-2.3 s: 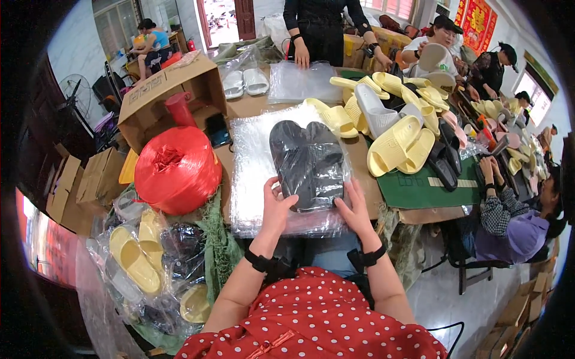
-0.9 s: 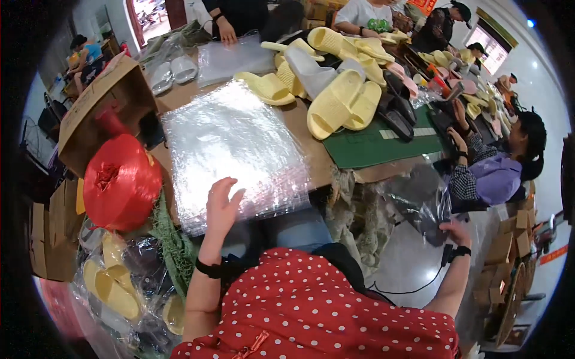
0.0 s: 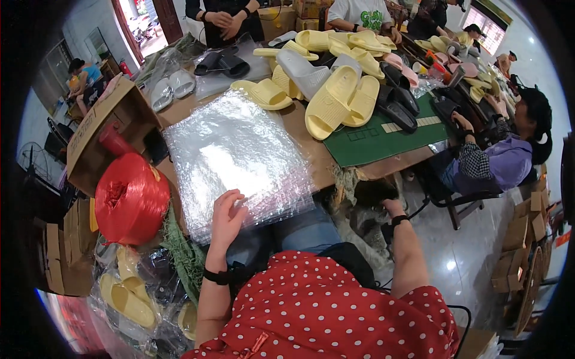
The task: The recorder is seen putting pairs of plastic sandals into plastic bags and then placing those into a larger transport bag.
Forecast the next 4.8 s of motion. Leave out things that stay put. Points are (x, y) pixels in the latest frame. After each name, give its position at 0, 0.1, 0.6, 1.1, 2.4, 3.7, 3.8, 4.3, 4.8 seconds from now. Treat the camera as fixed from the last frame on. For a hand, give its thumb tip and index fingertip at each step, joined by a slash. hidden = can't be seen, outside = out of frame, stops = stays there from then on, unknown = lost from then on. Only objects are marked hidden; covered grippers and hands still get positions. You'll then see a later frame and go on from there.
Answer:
pair of yellow sandals: (341, 101) (341, 101) (341, 101) (339, 105) (269, 128) (258, 152) (255, 152) (262, 147) (350, 159)
right hand: (385, 202)/(388, 206) (396, 198)/(395, 203) (359, 217)/(363, 219) (349, 128)/(354, 115) (270, 131)/(266, 123) (257, 150)/(264, 149) (255, 150)/(262, 149) (278, 150)/(279, 148) (355, 159)/(350, 151)

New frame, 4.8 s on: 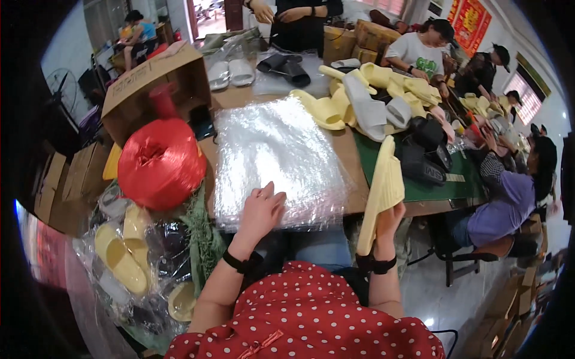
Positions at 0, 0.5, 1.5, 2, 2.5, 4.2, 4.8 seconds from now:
pair of yellow sandals: (383, 193) (319, 230) (278, 159) (283, 157) (283, 157) (286, 165) (285, 163)
clear plastic bag: (279, 164) (272, 165) (265, 165) (270, 166) (281, 168) (282, 162) (282, 160)
left hand: (281, 207)/(283, 194) (278, 191)/(279, 185) (301, 218)/(307, 216) (256, 215)/(246, 189) (249, 212)/(242, 193) (250, 187)/(247, 196) (265, 191)/(262, 175)
right hand: (385, 194)/(382, 186) (336, 230)/(336, 224) (294, 156)/(296, 155) (296, 221)/(297, 213) (344, 202)/(348, 190) (343, 177)/(348, 181) (286, 201)/(289, 182)

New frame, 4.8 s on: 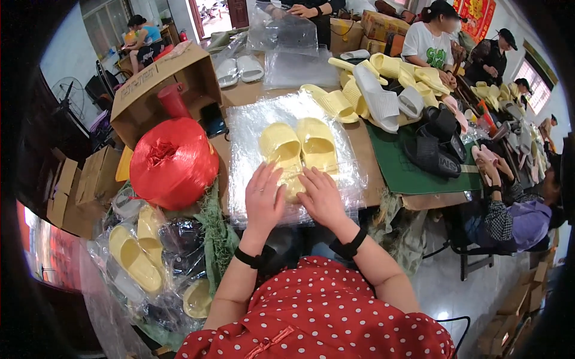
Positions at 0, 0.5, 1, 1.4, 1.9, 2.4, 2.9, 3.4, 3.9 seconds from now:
pair of yellow sandals: (298, 157) (299, 156) (298, 158) (297, 157) (300, 157) (308, 149) (320, 144) (327, 144) (333, 148)
clear plastic bag: (295, 154) (296, 153) (293, 155) (294, 154) (297, 154) (308, 146) (321, 142) (331, 141) (336, 145)
left hand: (280, 186)/(276, 170) (292, 193)/(290, 174) (290, 192)/(288, 174) (291, 193)/(288, 174) (293, 190)/(268, 172) (297, 187)/(281, 166) (304, 200)/(303, 174) (300, 195)/(301, 176) (323, 203)/(318, 184)
right hand: (301, 195)/(303, 176) (300, 199)/(305, 173) (317, 185)/(328, 159) (296, 197)/(306, 171) (315, 189)/(343, 165) (322, 187)/(342, 166) (340, 177)/(357, 158) (345, 183)/(352, 169) (340, 194)/(357, 169)

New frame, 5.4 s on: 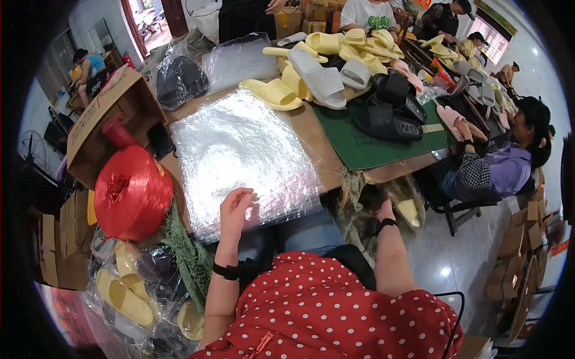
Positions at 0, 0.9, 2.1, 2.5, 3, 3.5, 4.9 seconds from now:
pair of black sandals: (388, 111) (388, 111) (254, 141) (265, 154) (268, 156) (268, 152) (260, 151)
left hand: (246, 196)/(249, 191) (248, 197)/(251, 192) (253, 197)/(255, 192) (255, 198)/(256, 193) (263, 206)/(261, 198) (247, 197)/(233, 183) (249, 198)/(235, 185)
right hand: (378, 194)/(376, 197) (367, 150)/(366, 147) (236, 153)/(240, 140) (246, 171)/(250, 156) (266, 154)/(276, 128) (265, 156)/(276, 146) (261, 155)/(259, 135)

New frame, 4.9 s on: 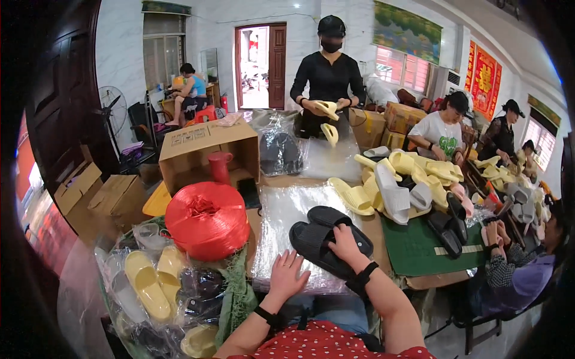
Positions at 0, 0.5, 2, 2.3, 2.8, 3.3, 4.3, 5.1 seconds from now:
pair of black sandals: (331, 240) (337, 254) (392, 268) (385, 277) (337, 289) (344, 285) (323, 238) (323, 239)
clear plastic bag: (298, 238) (298, 238) (311, 240) (311, 239) (309, 238) (313, 239) (316, 242) (315, 244)
left hand: (308, 272)/(300, 258) (308, 275)/(302, 260) (307, 274)/(309, 268) (304, 265)/(304, 263) (308, 257)/(314, 253) (326, 273)/(336, 263) (297, 290)/(302, 282) (283, 277)/(282, 280)
right hand: (328, 243)/(333, 227) (343, 253)/(348, 249) (399, 271)/(398, 266) (392, 275)/(393, 267) (354, 293)/(361, 290) (351, 288)/(359, 287) (319, 267)/(325, 254) (364, 271)/(361, 276)

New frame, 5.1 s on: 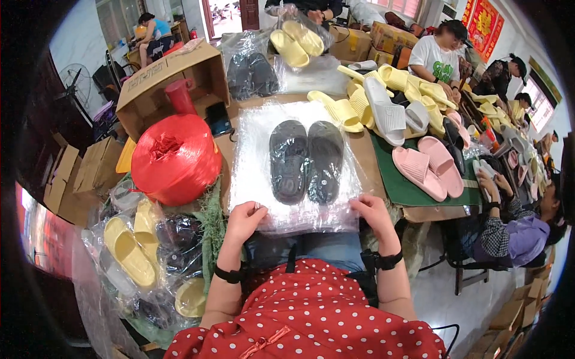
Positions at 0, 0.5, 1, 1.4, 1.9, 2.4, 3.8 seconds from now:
pair of black sandals: (306, 162) (311, 159) (309, 162) (308, 158) (305, 161) (312, 160) (105, 180)
clear plastic bag: (298, 167) (303, 158) (301, 162) (303, 156) (298, 159) (304, 160) (107, 179)
left hand: (265, 210)/(265, 213) (258, 197)/(263, 193) (260, 209)/(262, 196) (301, 196)/(297, 174) (297, 197)/(267, 172) (300, 191)/(277, 174) (123, 226)/(98, 217)
right hand: (356, 199)/(352, 204) (373, 185)/(370, 185) (373, 194)/(374, 186) (309, 199)/(311, 175) (330, 198)/(346, 173) (342, 192)/(352, 174) (346, 202)/(344, 196)

